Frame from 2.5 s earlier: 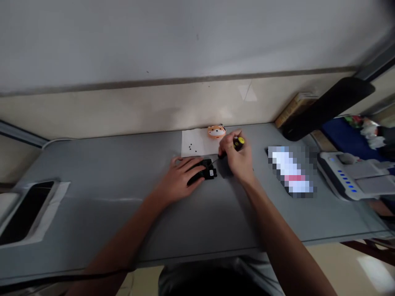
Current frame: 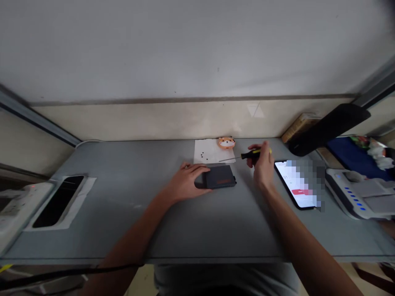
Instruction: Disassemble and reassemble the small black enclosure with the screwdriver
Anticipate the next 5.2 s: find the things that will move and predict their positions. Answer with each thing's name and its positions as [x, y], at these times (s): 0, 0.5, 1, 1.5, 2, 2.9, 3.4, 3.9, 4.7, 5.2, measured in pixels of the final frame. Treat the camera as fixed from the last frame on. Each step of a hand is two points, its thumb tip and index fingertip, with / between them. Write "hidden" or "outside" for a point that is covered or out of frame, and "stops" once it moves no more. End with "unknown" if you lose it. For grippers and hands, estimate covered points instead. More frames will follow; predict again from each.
black and yellow screwdriver: [251, 155] [231, 158] [238, 159] [235, 163] [233, 155] [239, 156] [255, 158] [253, 159] [253, 160] [231, 158]
tiny black screw: [202, 157] [202, 157] [202, 157] [202, 157] [202, 157] [211, 156] hidden hidden hidden hidden
left hand: [210, 188]/[210, 171] [203, 176]/[207, 172] [198, 165]/[204, 167] [204, 175]/[206, 169] [205, 174]/[204, 176] [202, 173]/[204, 177] [217, 173]/[221, 174] [215, 174]/[221, 172] [213, 177]/[226, 173] [209, 178]/[226, 173]
right hand: [266, 138]/[248, 150] [236, 150]/[229, 157] [245, 148]/[239, 157] [240, 153]/[236, 160] [240, 147]/[233, 155] [247, 148]/[244, 154] [261, 148]/[261, 155] [260, 150]/[259, 155] [260, 150]/[258, 156] [236, 152]/[231, 156]

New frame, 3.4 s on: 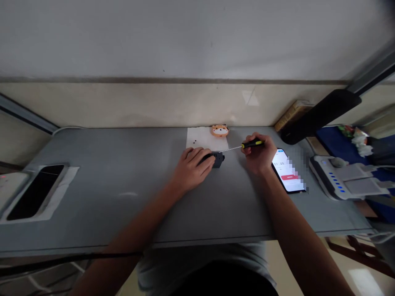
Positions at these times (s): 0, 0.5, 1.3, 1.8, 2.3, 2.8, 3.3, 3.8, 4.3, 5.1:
black and yellow screwdriver: [248, 145] [246, 146] [245, 147] [224, 145] [217, 145] [225, 142] [236, 140] [239, 139] [246, 145] [234, 150]
black enclosure base with circuit board: [211, 160] [211, 160] [211, 159] [211, 160] [209, 160] [208, 160] [213, 164] [215, 165] [218, 167] [215, 164]
dark vented enclosure cover: [214, 159] [213, 158] [214, 158] [212, 159] [210, 159] [209, 157] [213, 162] [215, 165] [219, 171] [216, 164]
tiny black screw: [196, 140] [196, 140] [196, 140] [196, 140] [196, 140] [199, 140] [208, 136] [209, 136] [213, 152] hidden
left hand: [210, 160]/[214, 161] [208, 161]/[214, 159] [205, 165]/[219, 160] [201, 165]/[218, 160] [201, 167]/[218, 160] [195, 165]/[207, 158] [200, 161]/[203, 156] [208, 175]/[208, 156] [208, 170]/[209, 164] [197, 161]/[206, 160]
right hand: [255, 134]/[254, 142] [253, 137]/[252, 142] [253, 137]/[251, 143] [229, 138]/[224, 143] [219, 146]/[216, 144] [236, 134]/[225, 140] [251, 128]/[239, 138] [254, 129]/[241, 138] [261, 128]/[250, 141] [246, 131]/[236, 145]

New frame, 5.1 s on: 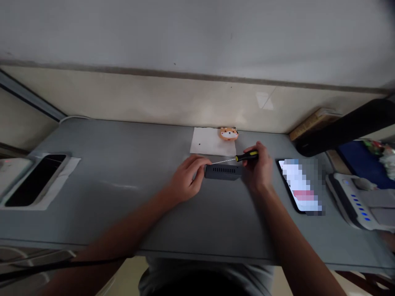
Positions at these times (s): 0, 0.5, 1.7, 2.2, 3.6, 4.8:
black and yellow screwdriver: [243, 157] [243, 153] [256, 152] [263, 156] [268, 158] [262, 155]
tiny black screw: [199, 144] [199, 144] [219, 153] hidden hidden hidden
left hand: [201, 166]/[211, 166] [198, 166]/[211, 166] [207, 176]/[224, 172] [216, 175]/[229, 160] [215, 172]/[231, 162] [214, 171]/[228, 161]
right hand: [259, 138]/[246, 152] [258, 138]/[248, 149] [273, 137]/[259, 148] [279, 145]/[269, 152] [288, 143]/[276, 153] [280, 145]/[271, 151]

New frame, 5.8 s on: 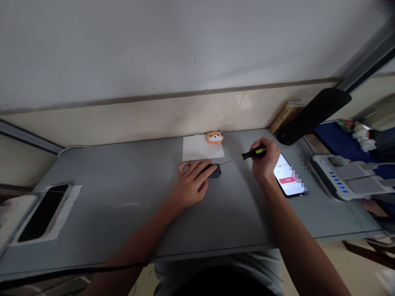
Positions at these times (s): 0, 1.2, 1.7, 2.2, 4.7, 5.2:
black and yellow screwdriver: [249, 155] [249, 154] [258, 149] [256, 149] [256, 149] [246, 151]
left hand: [204, 175]/[217, 168] [204, 176]/[216, 166] [183, 168]/[190, 157] [46, 220]/[42, 214] [61, 186]/[46, 178] [195, 177]/[197, 167]
right hand: [263, 140]/[256, 149] [262, 139]/[256, 148] [274, 137]/[268, 147] [270, 135]/[264, 146] [270, 136]/[264, 146] [261, 137]/[252, 146]

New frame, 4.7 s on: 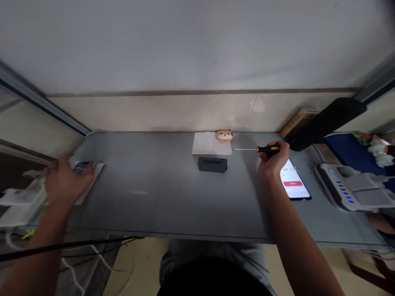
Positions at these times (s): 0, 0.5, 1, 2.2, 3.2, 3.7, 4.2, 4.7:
black and yellow screwdriver: [264, 150] [253, 151] [260, 153] [229, 177] [236, 168] [246, 157] [248, 156] [249, 147]
black enclosure base with circuit board: [212, 164] [212, 165] [211, 165] [214, 172] stops
dark vented enclosure cover: [212, 164] [213, 165] [211, 165] [216, 171] [218, 172] stops
left hand: [91, 160]/[80, 152] [203, 168]/[206, 159] [201, 162]/[201, 156] [207, 177]/[213, 165] [211, 183]/[211, 182] [201, 152]/[199, 154] [199, 144]/[199, 145] [212, 173]/[213, 158]
right hand: [279, 139]/[272, 147] [269, 138]/[260, 147] [290, 143]/[268, 152] [232, 166]/[230, 179] [251, 151]/[241, 164] [263, 145]/[252, 154] [262, 146]/[255, 151] [263, 137]/[253, 145]

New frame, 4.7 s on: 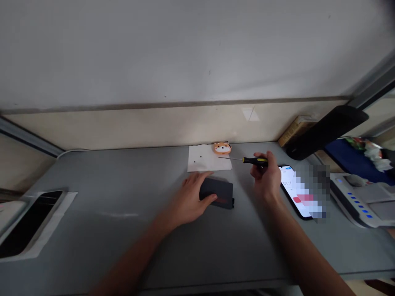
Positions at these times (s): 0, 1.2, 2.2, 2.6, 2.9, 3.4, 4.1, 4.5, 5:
black and yellow screwdriver: [251, 161] [236, 192] [254, 170] [259, 169] [263, 178] [254, 194] [247, 197] [233, 202] [252, 190]
black enclosure base with circuit board: [216, 193] [203, 198] [199, 194] [199, 194] [199, 197] [205, 207] [212, 193] [203, 192] [206, 191]
dark vented enclosure cover: [217, 193] [204, 198] [199, 194] [199, 194] [200, 197] [207, 206] [219, 193] [217, 191] [238, 187]
left hand: [212, 194]/[213, 175] [204, 187]/[212, 191] [204, 159]/[203, 162] [200, 160]/[200, 160] [207, 198]/[210, 184] [200, 221]/[206, 193] [213, 212]/[211, 180] [208, 211]/[208, 177] [204, 206]/[204, 177]
right hand: [267, 150]/[255, 158] [240, 171]/[234, 189] [268, 157]/[257, 165] [276, 156]/[263, 163] [277, 161]/[267, 172] [245, 177]/[252, 200] [248, 188]/[238, 197] [228, 191]/[223, 205] [262, 170]/[248, 191]

